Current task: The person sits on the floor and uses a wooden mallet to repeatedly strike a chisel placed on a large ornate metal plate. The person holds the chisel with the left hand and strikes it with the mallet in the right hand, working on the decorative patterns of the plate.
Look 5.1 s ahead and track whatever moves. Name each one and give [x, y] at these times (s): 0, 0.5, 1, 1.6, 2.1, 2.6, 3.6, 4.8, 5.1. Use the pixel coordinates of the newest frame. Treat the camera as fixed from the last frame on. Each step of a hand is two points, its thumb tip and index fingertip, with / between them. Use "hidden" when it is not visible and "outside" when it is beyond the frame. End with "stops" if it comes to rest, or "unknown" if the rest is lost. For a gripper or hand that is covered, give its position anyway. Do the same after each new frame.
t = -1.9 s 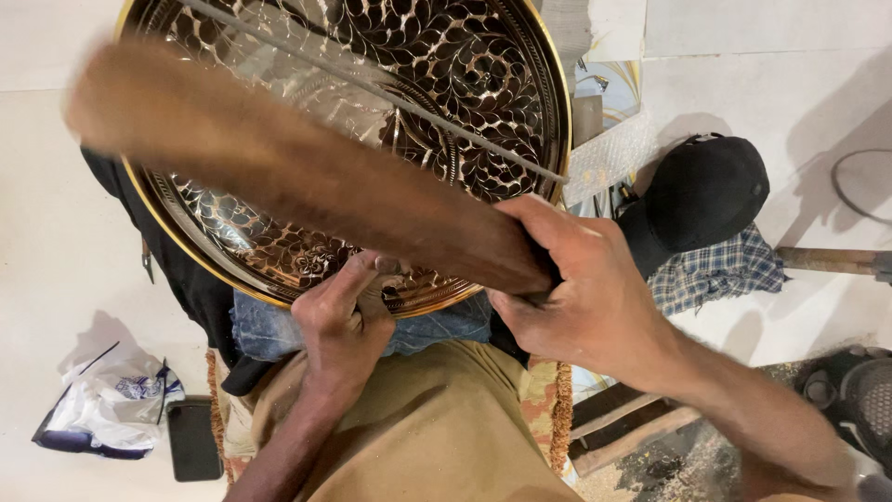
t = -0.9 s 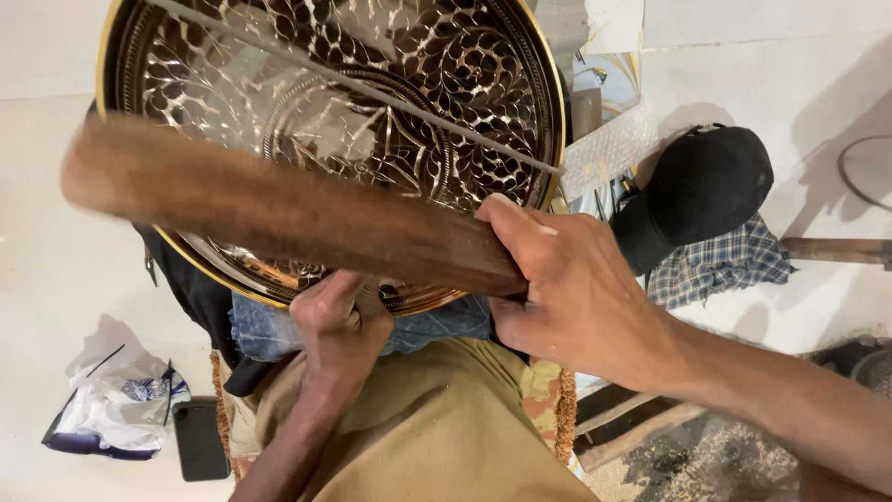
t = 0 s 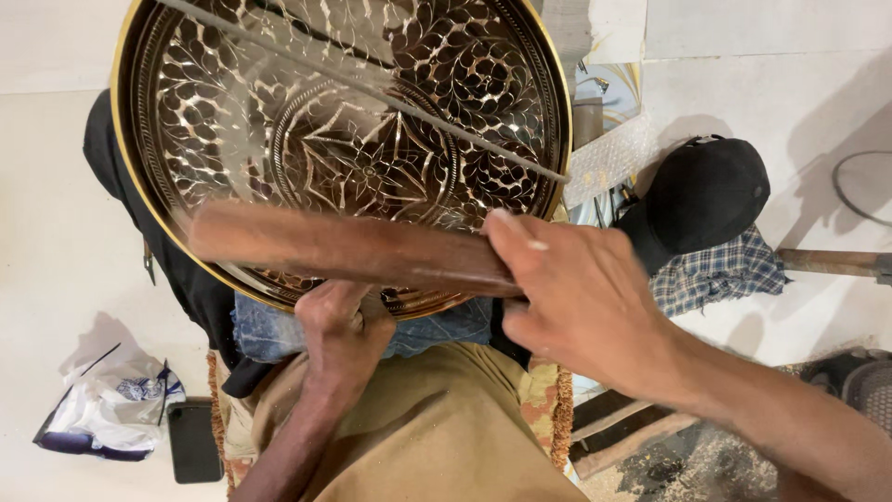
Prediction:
wooden mallet: [365, 251] [355, 244] [324, 208] [351, 251] [699, 143] [534, 293] [479, 289] [488, 291] [564, 321]
small dark metal chisel: hidden hidden hidden hidden [328, 235] [422, 286] [395, 313] [388, 315] [398, 320]
left hand: [368, 293]/[383, 256] [364, 299]/[380, 260] [365, 303]/[382, 255] [364, 289]/[375, 269] [356, 254]/[357, 226] [356, 280]/[434, 260] [348, 292]/[416, 292] [338, 302]/[395, 307] [341, 292]/[405, 307]
right hand: [515, 295]/[505, 248] [522, 296]/[501, 221] [499, 295]/[497, 245] [519, 297]/[513, 247] [509, 310]/[533, 219] [473, 374]/[493, 350] [470, 360]/[489, 347] [468, 362]/[485, 353] [465, 361]/[481, 358]

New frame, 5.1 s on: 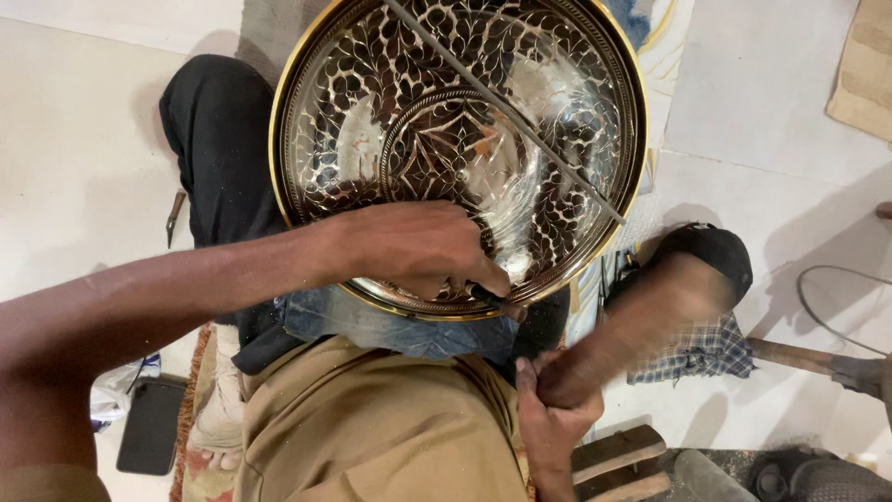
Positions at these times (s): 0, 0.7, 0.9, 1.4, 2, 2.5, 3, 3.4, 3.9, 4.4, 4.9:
wooden mallet: [627, 335] [613, 347] [641, 372] [545, 315] [554, 306] [565, 303] [562, 338] [574, 291] [685, 349] [559, 293] [654, 339]
small dark metal chisel: [496, 301] [502, 303] [502, 305] [497, 300] [502, 299] [514, 295] [510, 297] [514, 294] [516, 297] [512, 289] [523, 295]
left hand: [448, 267]/[504, 292] [456, 277]/[519, 304] [450, 275]/[513, 300] [463, 269]/[518, 297] [473, 269]/[527, 297] [458, 270]/[515, 285] [449, 269]/[527, 282] [453, 271]/[520, 279] [460, 272]/[530, 282] [464, 255]/[528, 270] [469, 258]/[532, 274]
right hand: [525, 359]/[541, 358] [521, 364]/[541, 358] [519, 361]/[537, 356] [519, 361]/[536, 358] [522, 361]/[540, 351] [512, 363]/[533, 352] [536, 362]/[557, 358] [528, 363]/[550, 356] [558, 352]/[574, 347] [550, 349]/[568, 345] [546, 351]/[564, 348]

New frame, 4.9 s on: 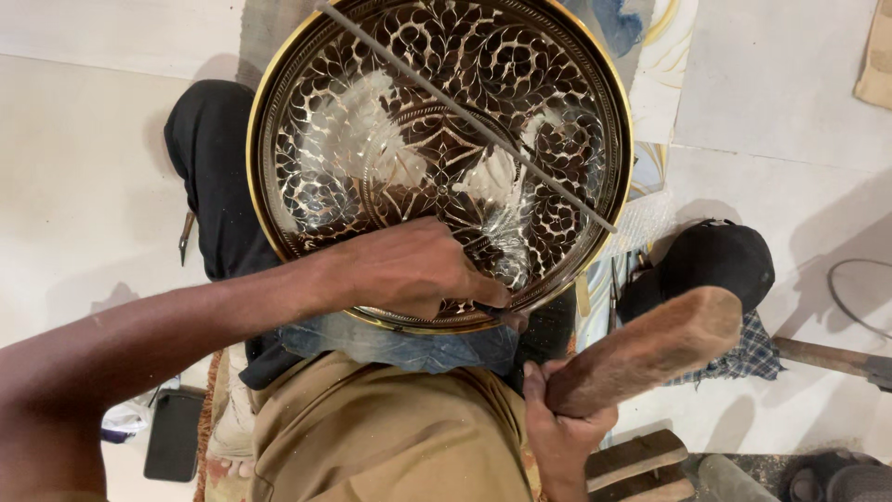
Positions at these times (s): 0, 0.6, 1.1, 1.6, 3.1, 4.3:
wooden mallet: [641, 354] [641, 350] [597, 303] [551, 232] [476, 221] [463, 244]
small dark metal chisel: [498, 314] [499, 312] [471, 242] [463, 253] hidden hidden
left hand: [442, 278]/[507, 292] [446, 268]/[501, 289] [446, 239]/[496, 228] [432, 265]/[472, 237] [448, 269]/[476, 264] [428, 286]/[454, 275]
right hand: [531, 367]/[550, 364] [534, 364]/[555, 362] [521, 368]/[542, 357] [537, 331]/[564, 309] [603, 346]/[619, 300] [581, 351]/[599, 303]

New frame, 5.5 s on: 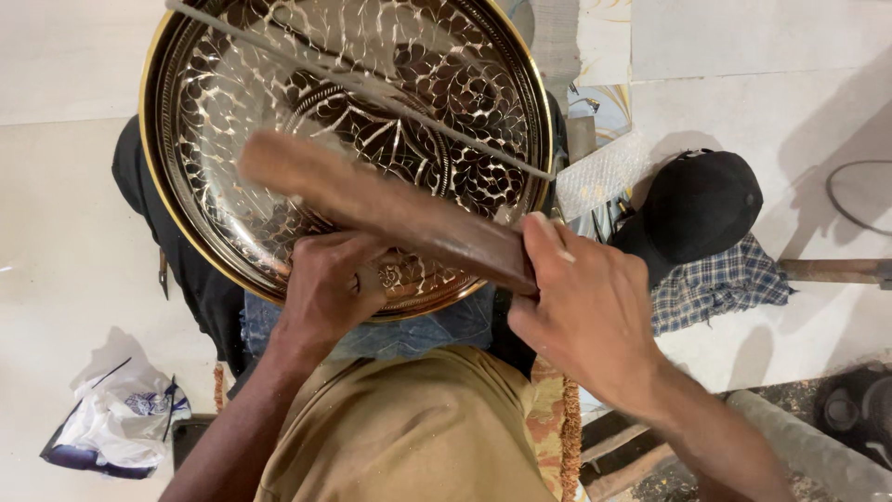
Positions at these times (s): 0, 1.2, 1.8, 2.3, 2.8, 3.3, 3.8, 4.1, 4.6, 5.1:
wooden mallet: [394, 216] [473, 232] [412, 234] [414, 243] [444, 222] [419, 243] [520, 235] [448, 246] [505, 236] [443, 235]
small dark metal chisel: hidden [414, 261] hidden hidden hidden [394, 271] [368, 275] stops
left hand: [363, 263]/[397, 240] [351, 263]/[413, 245] [359, 277]/[406, 254] [360, 270]/[416, 254] [358, 270]/[417, 249] [350, 269]/[409, 235] [338, 281]/[371, 258] [317, 282]/[369, 255] [319, 275]/[371, 255] [318, 285]/[370, 251]
right hand: [518, 294]/[524, 242] [478, 318]/[496, 296] [510, 322]/[518, 281] [511, 327]/[517, 281] [504, 324]/[513, 288] [483, 320]/[494, 291] [453, 316]/[468, 298] [444, 315]/[459, 304] [446, 322]/[460, 309] [457, 312]/[474, 299]

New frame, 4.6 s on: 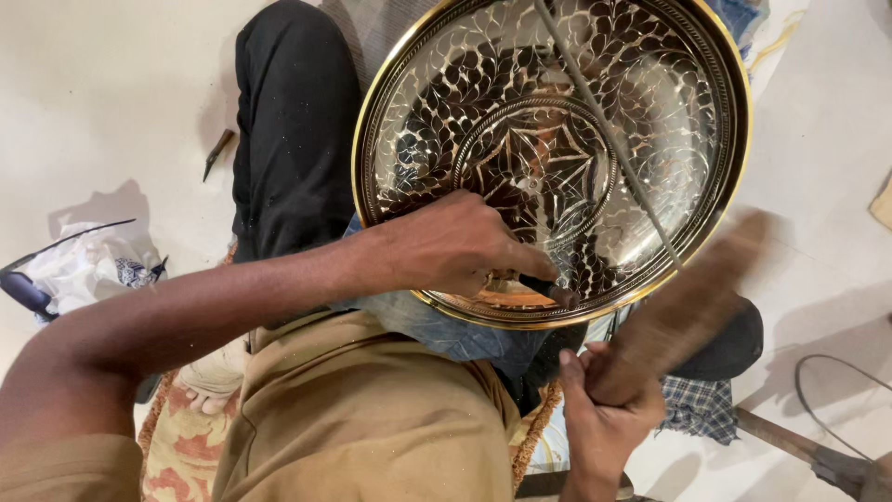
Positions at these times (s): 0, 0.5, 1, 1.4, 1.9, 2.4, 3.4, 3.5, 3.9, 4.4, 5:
wooden mallet: [676, 311] [608, 279] [611, 305] [648, 345] [654, 342] [666, 341] [610, 319] [703, 400] [662, 367] [594, 352] [668, 386]
small dark metal chisel: [545, 289] [548, 286] [550, 276] [561, 291] [544, 301] [544, 299] [541, 301] [544, 299] [543, 303] [546, 303] [560, 304]
left hand: [485, 260]/[554, 269] [486, 269]/[561, 267] [490, 271]/[567, 259] [533, 297]/[547, 283] [503, 265]/[530, 276] [502, 254]/[526, 271] [515, 267]/[544, 295] [519, 258]/[553, 286] [518, 257]/[548, 290] [529, 261]/[571, 300] [549, 268]/[579, 300]
right hand: [569, 355]/[591, 351] [586, 351]/[615, 350] [564, 370]/[590, 359] [529, 379]/[556, 369] [534, 376]/[564, 367] [549, 363]/[566, 360] [542, 366]/[561, 364] [549, 362]/[568, 363] [544, 361]/[564, 365] [540, 364]/[559, 361] [538, 371]/[553, 376]

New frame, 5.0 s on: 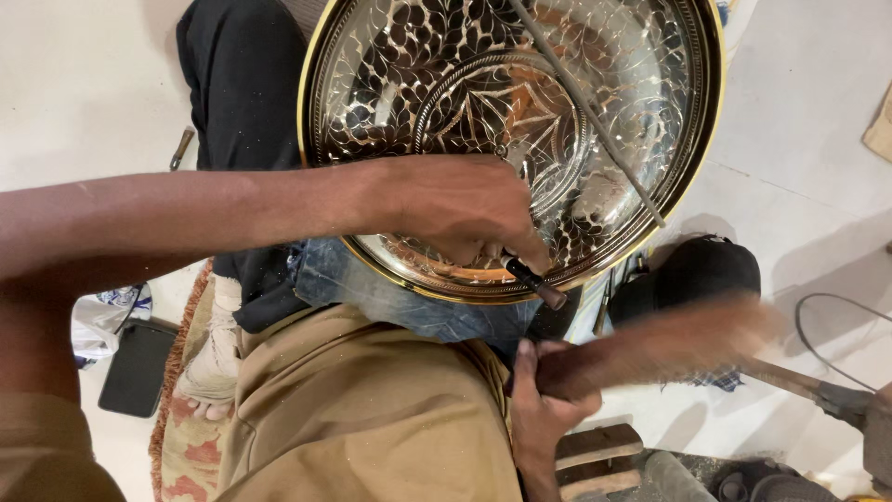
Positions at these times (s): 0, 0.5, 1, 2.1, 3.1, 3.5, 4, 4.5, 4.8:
wooden mallet: [655, 349] [590, 289] [591, 302] [581, 340] [598, 365] [651, 417] [624, 405] [580, 341] [609, 336]
small dark metal chisel: [530, 279] [526, 272] [527, 266] [533, 291] [535, 292] [539, 289] [536, 294] [535, 293] [537, 300]
left hand: [514, 242]/[549, 272] [493, 240]/[545, 266] [495, 233]/[553, 264] [506, 249]/[532, 272] [518, 245]/[544, 284] [529, 253]/[554, 280] [516, 253]/[514, 258] [509, 263]/[512, 267] [514, 267]/[519, 274]
right hand: [524, 347]/[539, 350] [535, 336]/[557, 333] [534, 339]/[557, 335] [573, 320]/[588, 324] [574, 310]/[582, 308] [590, 288]/[597, 303] [582, 310]/[596, 320] [588, 303]/[603, 307] [580, 298]/[594, 303]

